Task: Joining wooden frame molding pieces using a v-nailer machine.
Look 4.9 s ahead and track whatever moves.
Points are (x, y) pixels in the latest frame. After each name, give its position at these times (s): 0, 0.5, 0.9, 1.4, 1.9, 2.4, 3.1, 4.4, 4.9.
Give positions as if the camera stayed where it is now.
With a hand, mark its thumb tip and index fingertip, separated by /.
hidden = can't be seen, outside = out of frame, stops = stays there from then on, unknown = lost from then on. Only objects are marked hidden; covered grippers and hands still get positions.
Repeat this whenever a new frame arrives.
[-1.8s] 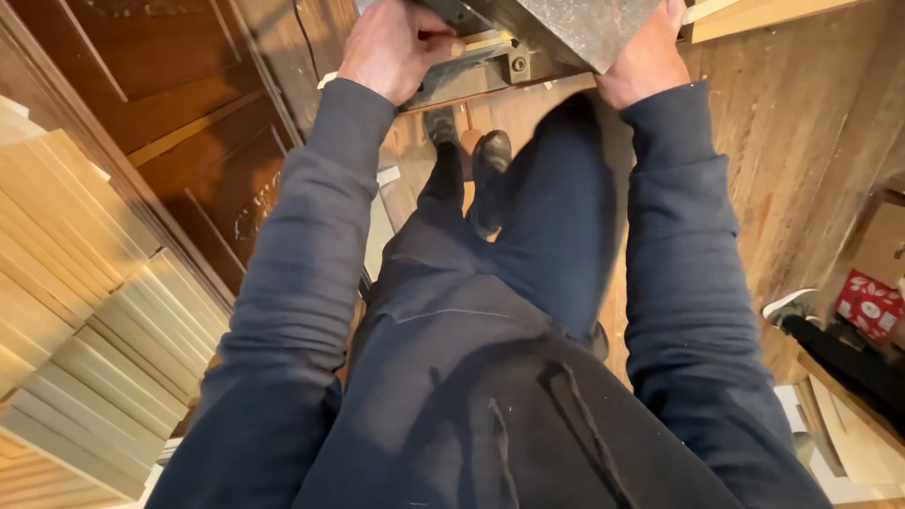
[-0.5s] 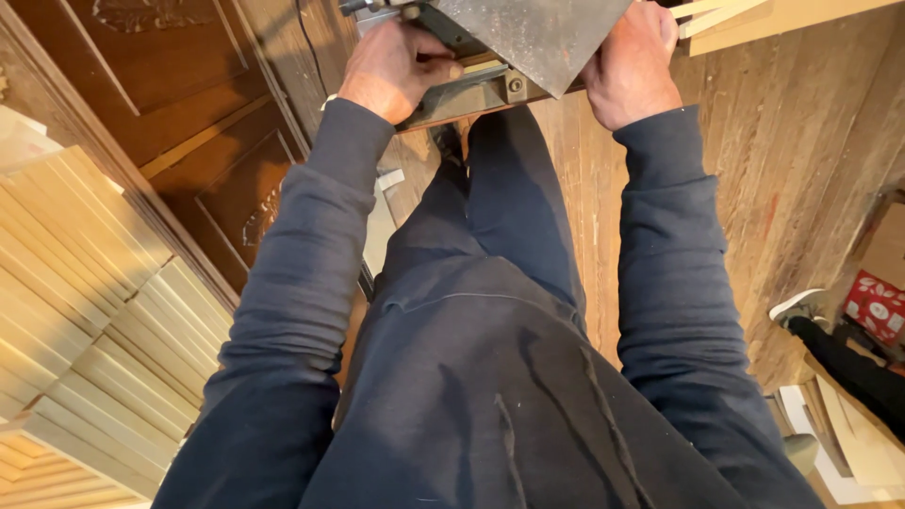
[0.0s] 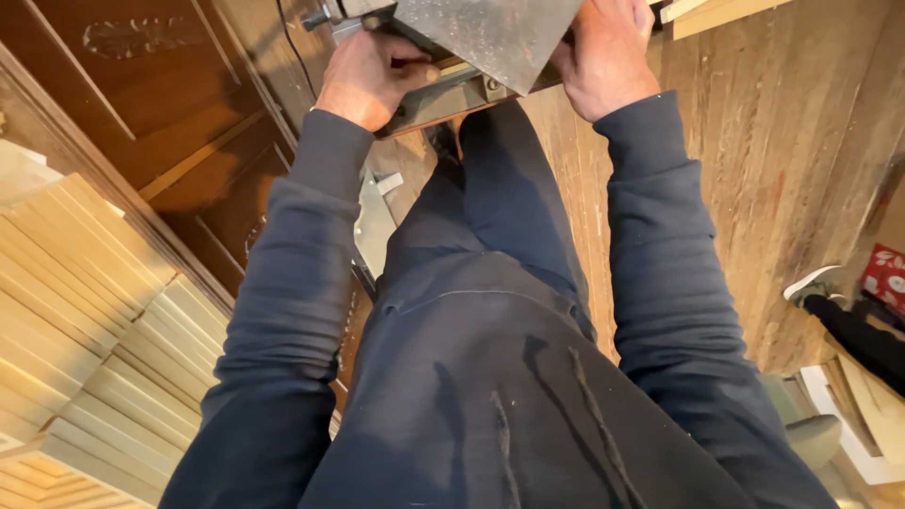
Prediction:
right hand: (561, 45)/(555, 11) (552, 40)/(559, 24) (553, 37)/(566, 21) (554, 41)/(555, 26) (557, 44)/(553, 30) (556, 49)/(543, 23) (567, 52)/(557, 39) unknown

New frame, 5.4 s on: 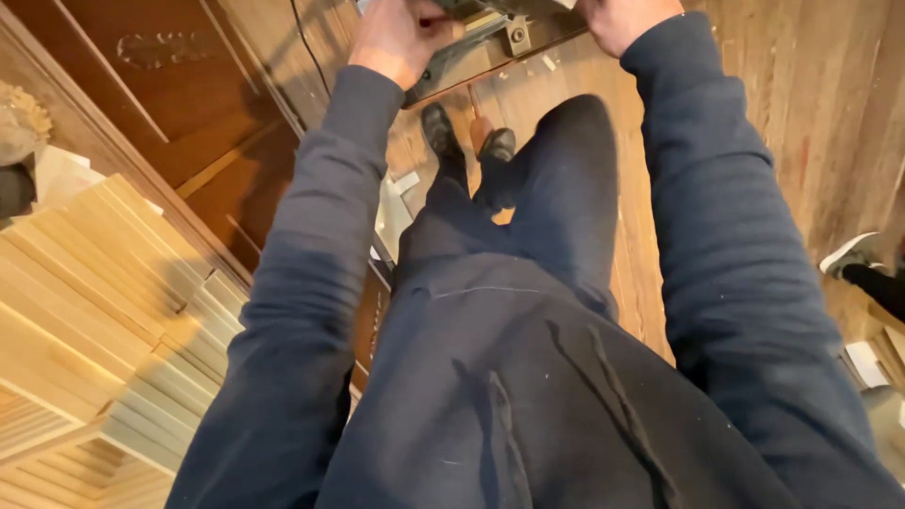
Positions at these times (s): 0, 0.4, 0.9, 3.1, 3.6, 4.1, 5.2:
thin pale wooden molding strip: (481, 21) (475, 29) (469, 35) outside hidden hidden (492, 33)
left hand: (459, 33)/(443, 21) (446, 38)/(431, 26) (443, 45)/(425, 29) (443, 55)/(426, 28) (447, 45)/(440, 27) (433, 59)/(438, 33) (472, 44)/(453, 26)
right hand: (591, 9)/(597, 8) (599, 26)/(607, 21) (597, 24)/(588, 14) outside unknown

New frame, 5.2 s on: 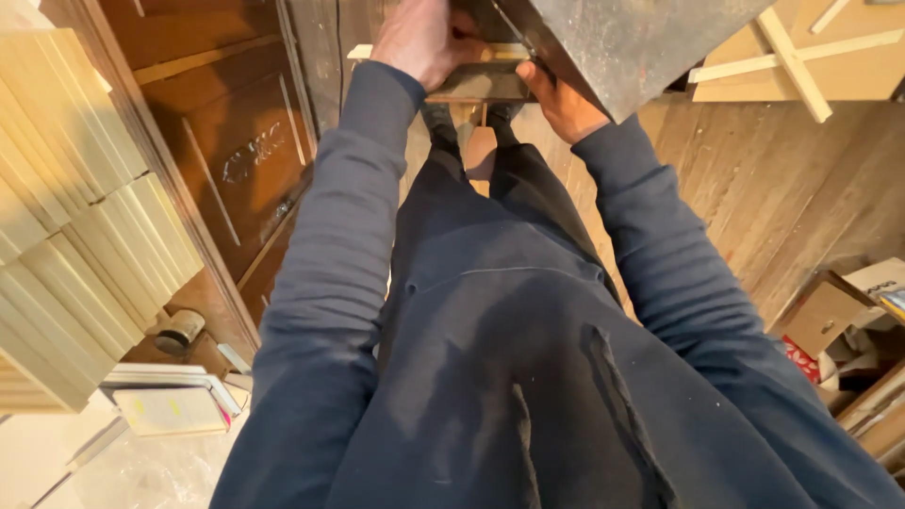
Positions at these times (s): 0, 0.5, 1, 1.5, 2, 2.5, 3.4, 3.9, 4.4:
thin pale wooden molding strip: (502, 52) (505, 55) (508, 55) (511, 58) (511, 57) (518, 60) (422, 45) (409, 43) (430, 65)
left hand: (480, 54)/(468, 30) (480, 55)/(470, 30) (481, 56)/(471, 24) (483, 59)/(472, 32) (483, 58)/(473, 32) (485, 60)/(473, 41) (348, 64)/(337, 32) (339, 52)/(323, 39) (402, 43)/(397, 31)
right hand: (520, 72)/(533, 35) (527, 68)/(532, 45) (530, 76)/(537, 54) (542, 79)/(538, 58) (537, 79)/(535, 58) (491, 127)/(513, 60) (470, 102)/(474, 29) (462, 103)/(463, 33) (453, 115)/(464, 44)

